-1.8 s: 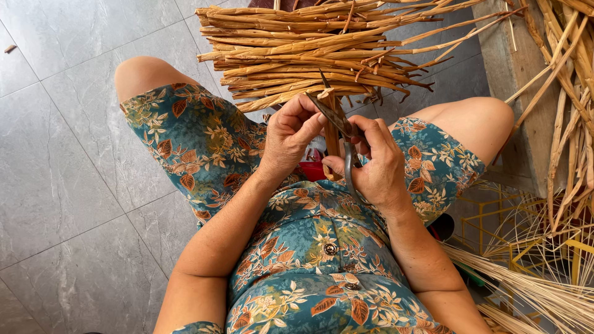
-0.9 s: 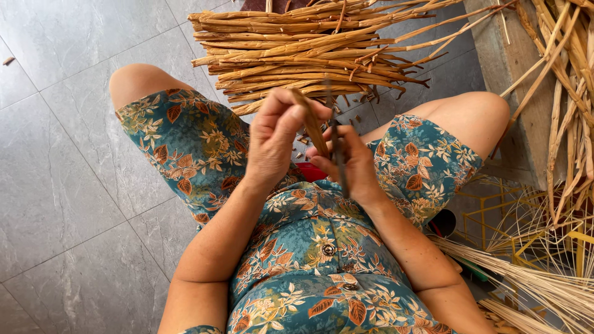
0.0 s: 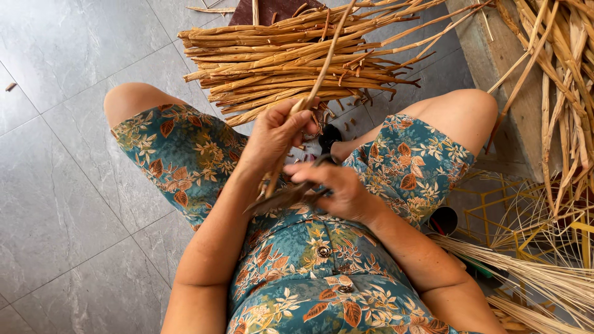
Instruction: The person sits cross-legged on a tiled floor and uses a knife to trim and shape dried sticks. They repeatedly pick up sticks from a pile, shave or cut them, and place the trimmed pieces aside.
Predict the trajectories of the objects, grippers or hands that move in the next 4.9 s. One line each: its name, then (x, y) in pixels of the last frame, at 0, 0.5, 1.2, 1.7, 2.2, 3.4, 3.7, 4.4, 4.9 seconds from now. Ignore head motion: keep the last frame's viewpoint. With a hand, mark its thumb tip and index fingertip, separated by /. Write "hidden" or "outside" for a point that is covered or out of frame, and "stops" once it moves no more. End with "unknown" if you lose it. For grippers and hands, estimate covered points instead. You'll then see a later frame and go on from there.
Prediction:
metal scissors: (297, 191) (374, 119) (296, 145) hidden hidden (370, 106) (363, 126) (352, 139) (349, 137)
dried tan stalk: (302, 116) (305, 126) (284, 148) hidden hidden hidden hidden hidden hidden
dried tan stalk: hidden hidden hidden hidden hidden (329, 102) (334, 129) (330, 129) (331, 133)
left hand: (308, 113)/(317, 102) (303, 134)/(311, 121) (239, 88)/(246, 64) (232, 84)/(240, 75) (264, 75)/(267, 72) (324, 105)/(334, 91) (323, 108)/(319, 94) (322, 116)/(322, 109) (326, 118)/(324, 119)
right hand: (303, 196)/(301, 173) (358, 141)/(365, 116) (295, 175)/(294, 147) outside unknown

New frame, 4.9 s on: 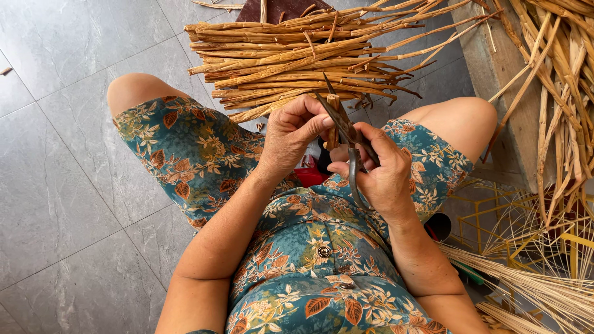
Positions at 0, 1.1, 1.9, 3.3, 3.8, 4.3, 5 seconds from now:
metal scissors: (350, 139) (299, 137) (318, 188) (349, 111) hidden hidden (381, 97)
dried tan stalk: (332, 135) (274, 151) (302, 118) (337, 127) hidden hidden hidden
left hand: (328, 120)/(326, 120) (198, 92)/(221, 96) (307, 122)/(314, 107) (312, 114)/(329, 87) (246, 80)/(246, 72) (241, 59)/(238, 55) (266, 83)/(263, 77)
right hand: (329, 167)/(354, 125) (293, 159)/(303, 137) (306, 196)/(311, 170) (331, 128)/(340, 113) outside unknown

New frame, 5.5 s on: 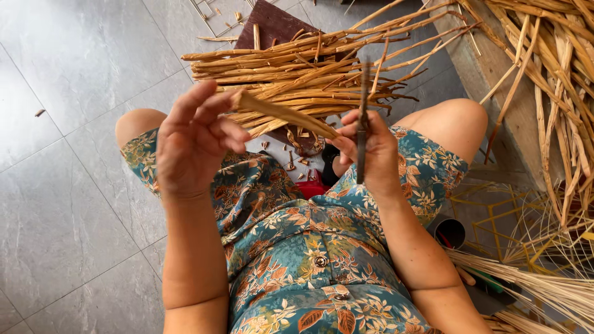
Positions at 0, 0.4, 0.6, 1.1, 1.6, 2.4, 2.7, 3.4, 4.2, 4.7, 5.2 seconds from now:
metal scissors: (362, 125) (365, 148) (366, 149) (347, 168) (354, 169) (282, 224) (280, 222) (378, 140) (328, 160) (460, 108) (579, 44)
dried tan stalk: (311, 123) (333, 148) (336, 169) (339, 179) (339, 178) (305, 182) (305, 149) (310, 139) (292, 145) (408, 105) hidden
left hand: (214, 138)/(229, 84) (310, 137)/(316, 124) (320, 146)/(323, 139) (332, 163)/(333, 160) (337, 166)/(337, 166) (290, 129)/(300, 123) (313, 131)/(324, 121) (303, 144)/(309, 144) (256, 125)/(273, 88) (269, 132)/(271, 92) (250, 113)/(243, 97)
right hand: (335, 140)/(345, 123) (337, 164)/(360, 127) (337, 182)/(366, 137) (326, 204)/(351, 151) (334, 194)/(347, 159) (297, 216)/(296, 196) (291, 221)/(285, 204) (364, 156)/(364, 144) (310, 179)/(330, 153) (444, 115)/(482, 109) outside

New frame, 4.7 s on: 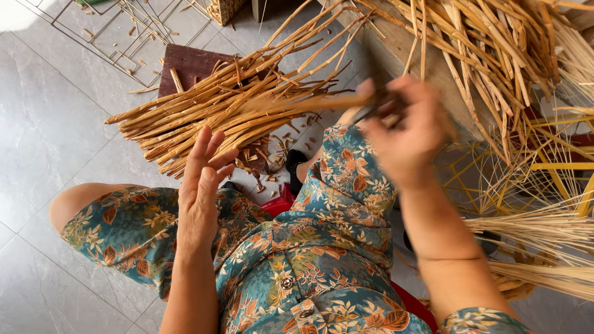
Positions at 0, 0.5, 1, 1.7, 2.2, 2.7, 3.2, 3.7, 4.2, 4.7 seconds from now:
metal scissors: (379, 93) (466, 4) (342, 93) (280, 129) (295, 140) (323, 152) (339, 165) (304, 157) (307, 163) (316, 161)
dried tan stalk: hidden hidden hidden (253, 122) (272, 163) (293, 175) (298, 196) (288, 168) (294, 175) (293, 180)
left hand: (209, 169)/(205, 129) (198, 151)/(187, 137) (204, 136)/(199, 133) (242, 146)/(238, 138) (221, 170)/(228, 128) (251, 153)/(248, 147) (288, 202)/(295, 188) (261, 151)/(260, 144) (274, 155)/(274, 158) (269, 158)/(268, 156)
right hand: (369, 102)/(396, 89) outside (332, 109)/(338, 94) (280, 143)/(281, 122) (291, 162)/(289, 141) (310, 178)/(314, 134) (332, 196)/(316, 158) (301, 197)/(304, 143) (299, 203)/(302, 151) (302, 195)/(303, 160)

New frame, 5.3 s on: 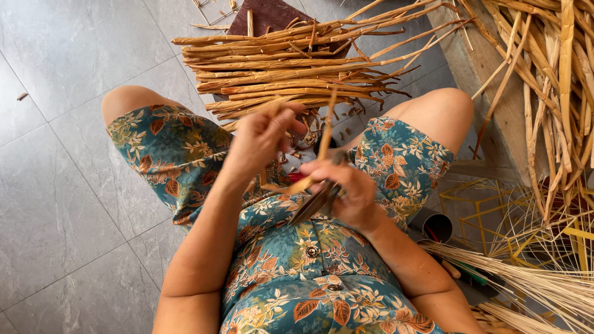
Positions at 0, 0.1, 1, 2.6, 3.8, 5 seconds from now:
metal scissors: (321, 193) (307, 205) (374, 133) hidden (347, 137) (340, 151)
dried tan stalk: (311, 176) (309, 166) (302, 134) hidden hidden hidden
left hand: (287, 114)/(296, 106) (303, 121)/(313, 114) (303, 139)/(319, 120) (228, 88)/(224, 84) (302, 129)/(304, 113) (316, 131)/(312, 130)
right hand: (311, 183)/(318, 169) (300, 196)/(305, 182) (362, 156)/(358, 135) unknown

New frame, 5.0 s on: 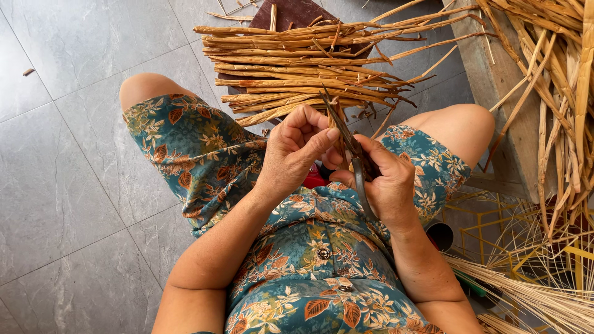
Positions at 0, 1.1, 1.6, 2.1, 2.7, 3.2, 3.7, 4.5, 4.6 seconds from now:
metal scissors: (353, 153) (282, 208) (377, 149) (378, 134) (330, 138) outside outside (426, 98) (425, 97)
dried tan stalk: (338, 135) (295, 181) (268, 130) (277, 126) (302, 132) outside hidden hidden hidden
left hand: (331, 132)/(327, 130) (293, 111)/(302, 105) (285, 110)/(294, 102) (291, 122)/(301, 114) (293, 113)/(330, 106) (254, 103)/(259, 83) (238, 83)/(240, 75) (244, 57)/(244, 52) (237, 60)/(238, 50)
right hand: (332, 176)/(349, 136) (294, 197)/(292, 183) (343, 165)/(352, 146) (363, 148)/(360, 137) (312, 163)/(332, 131) outside outside (407, 104)/(413, 96) (404, 103)/(411, 96)

